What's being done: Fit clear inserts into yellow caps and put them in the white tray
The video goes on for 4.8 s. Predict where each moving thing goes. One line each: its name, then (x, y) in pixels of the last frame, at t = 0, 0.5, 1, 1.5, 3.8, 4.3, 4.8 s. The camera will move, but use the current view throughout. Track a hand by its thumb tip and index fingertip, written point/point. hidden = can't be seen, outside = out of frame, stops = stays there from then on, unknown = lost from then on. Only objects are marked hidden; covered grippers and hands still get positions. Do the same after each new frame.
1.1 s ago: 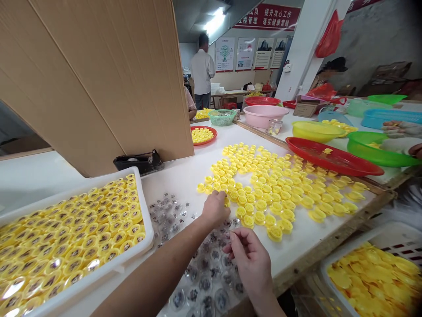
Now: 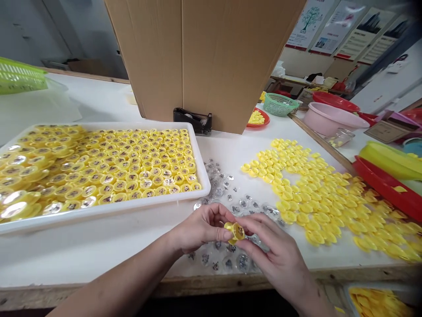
yellow plastic cap: (235, 232) (237, 232) (238, 232) (237, 229) (87, 162) (31, 176) (39, 175)
clear printed insert: (239, 231) (241, 232) (241, 232) (240, 232) (87, 162) (31, 176) (39, 174)
left hand: (234, 239)/(234, 222) (238, 237)/(235, 222) (238, 233)/(236, 222) (237, 226)/(240, 219) (97, 172)/(107, 162) (44, 185)/(46, 176) (58, 169)/(42, 169)
right hand: (242, 237)/(235, 221) (245, 241)/(239, 226) (241, 237)/(240, 228) (235, 234)/(239, 231) unknown

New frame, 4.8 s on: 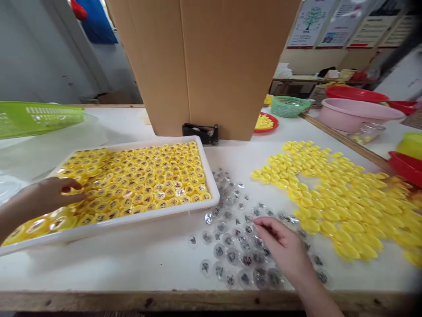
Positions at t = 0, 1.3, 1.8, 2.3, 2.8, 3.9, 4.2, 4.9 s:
yellow plastic cap: (256, 175) (260, 169) (242, 230) (242, 233) (244, 234) (245, 236) (247, 240) (249, 242)
clear printed insert: hidden hidden (253, 229) (243, 232) (248, 237) (251, 239) (252, 242) (254, 245)
left hand: (90, 186)/(78, 187) (260, 172)/(255, 168) (256, 246)/(247, 228) (245, 224)/(242, 223) (246, 233)/(246, 224) (244, 239)/(245, 228) (246, 244)/(246, 231) (250, 250)/(250, 236)
right hand: (255, 223)/(252, 222) (266, 226)/(258, 219) (261, 234)/(257, 226) (250, 235)/(242, 230) (250, 244)/(246, 230) (250, 244)/(249, 229) (250, 248)/(248, 235) (255, 250)/(249, 237)

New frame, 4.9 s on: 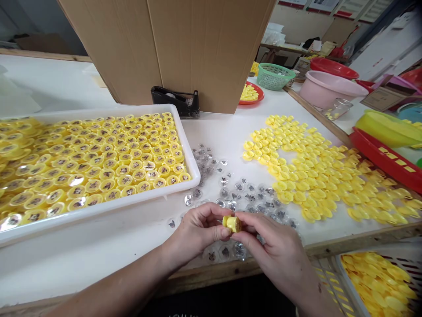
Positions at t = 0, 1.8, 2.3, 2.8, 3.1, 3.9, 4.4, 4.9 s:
yellow plastic cap: (231, 224) (177, 183) (33, 116) (32, 116) hidden hidden hidden hidden
clear printed insert: (237, 225) (180, 182) (36, 116) (31, 115) hidden hidden hidden hidden
pile of clear printed inserts: (207, 162) (207, 162) (207, 162) (207, 162) (207, 162) (205, 160) (241, 183) (264, 176)
left hand: (233, 233)/(233, 217) (171, 190)/(174, 183) (48, 116)/(38, 112) (41, 95)/(27, 95) (148, 133)/(151, 126) (213, 141)/(210, 136) (239, 174)/(230, 172) (240, 169)/(238, 168)

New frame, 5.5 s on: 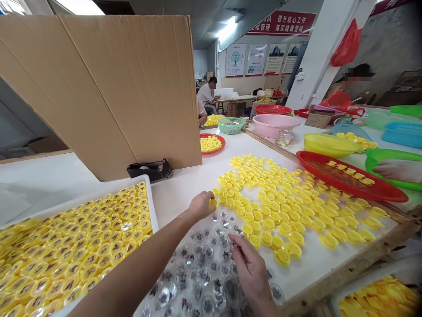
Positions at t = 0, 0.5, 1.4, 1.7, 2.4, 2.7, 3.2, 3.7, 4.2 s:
yellow plastic cap: (214, 203) (204, 248) (196, 258) (195, 259) (202, 262) (202, 259) (203, 258) (196, 252) (196, 256)
clear printed insert: hidden hidden (193, 245) (196, 260) (200, 259) (202, 255) (203, 254) (193, 249) (195, 251)
left hand: (216, 206)/(214, 200) (205, 258)/(202, 248) (199, 273)/(200, 255) (200, 273)/(200, 254) (202, 273)/(207, 263) (202, 272)/(206, 256) (196, 266)/(209, 248) (198, 260)/(195, 244) (194, 268)/(196, 255)
right hand: (234, 246)/(229, 237) (215, 247)/(203, 234) (202, 261)/(192, 247) (198, 269)/(188, 258) (207, 264)/(191, 253) (204, 266)/(200, 256) (204, 267)/(201, 257) (202, 257)/(196, 252) (198, 263)/(199, 254)

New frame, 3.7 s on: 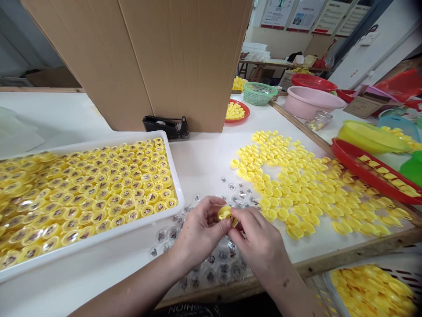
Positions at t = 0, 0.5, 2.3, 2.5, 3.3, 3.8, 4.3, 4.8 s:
yellow plastic cap: (235, 164) (235, 164) (235, 164) (235, 164) (234, 165) (235, 207) (228, 220) (228, 225)
clear printed insert: hidden hidden hidden hidden hidden (253, 214) (236, 220) (231, 224)
left hand: (235, 223)/(228, 208) (226, 228)/(228, 218) unknown
right hand: (235, 221)/(229, 215) (231, 225)/(231, 217) (247, 196)/(243, 198) (235, 188)/(234, 190) (234, 216)/(233, 218) (257, 215)/(253, 208) (237, 225)/(234, 218) (233, 230)/(228, 216)

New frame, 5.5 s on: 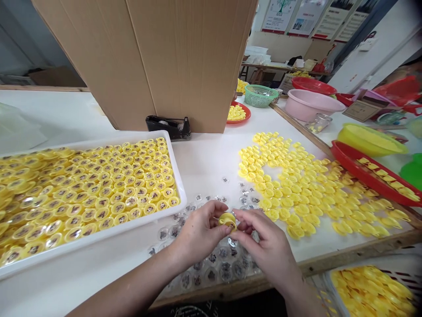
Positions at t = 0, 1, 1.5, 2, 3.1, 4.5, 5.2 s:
yellow plastic cap: (228, 220) (196, 228) (41, 156) (39, 153) hidden hidden hidden
clear printed insert: (229, 217) (197, 227) (40, 154) (38, 152) hidden hidden hidden
yellow plastic cap: hidden hidden hidden hidden (243, 173) (219, 227) (223, 228)
clear printed insert: hidden hidden hidden hidden (227, 212) (222, 226) (227, 227)
left hand: (231, 228)/(229, 212) (209, 241)/(210, 221) (52, 157)/(45, 154) (52, 156)/(39, 148) (244, 175)/(244, 169) (224, 239)/(227, 225) (221, 238)/(229, 229)

